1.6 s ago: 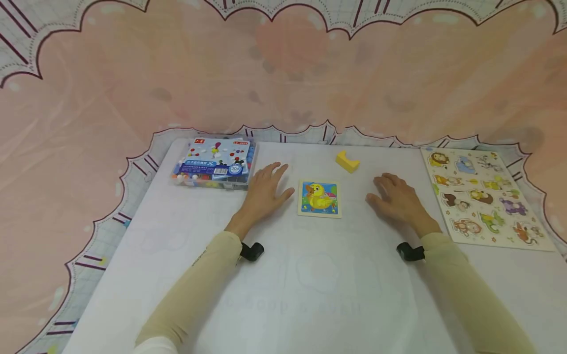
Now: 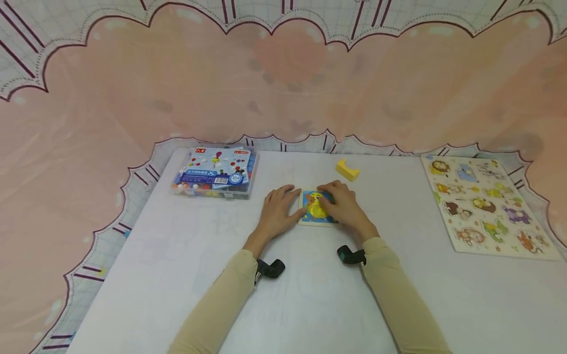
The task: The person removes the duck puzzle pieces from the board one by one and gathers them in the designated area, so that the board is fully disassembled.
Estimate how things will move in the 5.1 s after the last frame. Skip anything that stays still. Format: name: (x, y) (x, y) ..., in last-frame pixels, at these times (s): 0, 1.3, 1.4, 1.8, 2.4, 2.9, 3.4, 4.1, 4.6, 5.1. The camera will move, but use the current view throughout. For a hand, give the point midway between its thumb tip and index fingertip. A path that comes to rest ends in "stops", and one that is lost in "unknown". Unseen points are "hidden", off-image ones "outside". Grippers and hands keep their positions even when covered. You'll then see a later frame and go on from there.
blue puzzle piece with orange beak: (307, 196) (308, 196) (310, 197) (315, 197) (329, 198) (339, 195) (346, 195) stops
right hand: (312, 194) (307, 194) (308, 194) (314, 193) (325, 191) (338, 189) (346, 189) (348, 191) (349, 191) (343, 189)

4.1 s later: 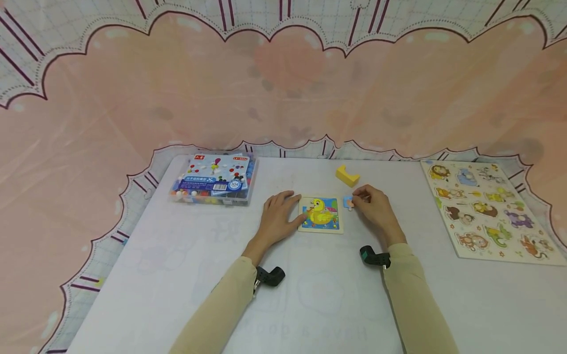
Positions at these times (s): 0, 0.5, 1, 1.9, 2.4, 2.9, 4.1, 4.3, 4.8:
puzzle piece with yellow duck head: (319, 204) (319, 204) (319, 204) (317, 205) (316, 205) (317, 205) (322, 201) (325, 199) (335, 199)
left hand: (297, 206) (298, 205) (297, 206) (311, 225) stops
right hand: (348, 196) (349, 195) (343, 194) (313, 201) (310, 203) (311, 202) (315, 198) (319, 197) (329, 196)

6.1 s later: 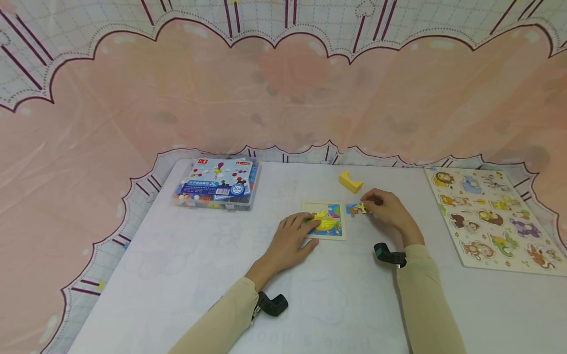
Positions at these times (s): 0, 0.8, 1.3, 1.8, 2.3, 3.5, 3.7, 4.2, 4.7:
blue corner puzzle piece: (334, 209) (334, 209) (334, 209) (334, 209) (333, 210) (334, 207) (333, 206) (339, 202) (346, 201)
right hand: (357, 202) (359, 204) (359, 202) (349, 200) (329, 208) (323, 208) (322, 210) (328, 205) (335, 205)

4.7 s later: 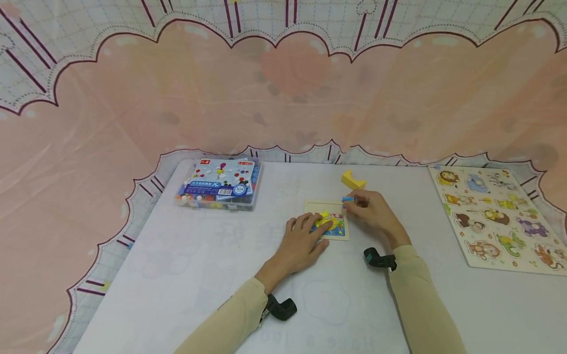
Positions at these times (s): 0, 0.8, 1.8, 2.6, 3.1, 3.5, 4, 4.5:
blue corner puzzle piece: (348, 201) (369, 197) (382, 199) (392, 204) stops
left hand: (324, 231) (324, 231) (324, 232) (324, 232) (324, 231) (322, 230) (303, 215) (303, 218)
right hand: (338, 204) (358, 200) (371, 201) (383, 209) (383, 211) (387, 206) stops

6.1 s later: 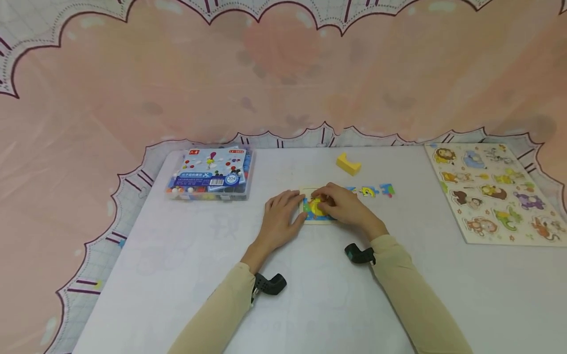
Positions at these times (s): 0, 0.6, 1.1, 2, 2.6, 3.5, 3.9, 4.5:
blue-green puzzle piece with yellow duck chest: (310, 205) (310, 204) (310, 203) (311, 203) (320, 201) (337, 198) (345, 199) (351, 205)
right hand: (309, 201) (309, 202) (309, 201) (308, 201) (318, 200) (335, 197) (342, 198) (348, 204)

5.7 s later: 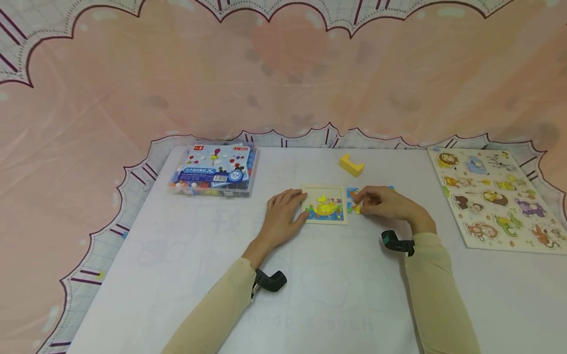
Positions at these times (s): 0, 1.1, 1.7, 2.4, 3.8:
right hand: (352, 207) (328, 202) (320, 199) stops

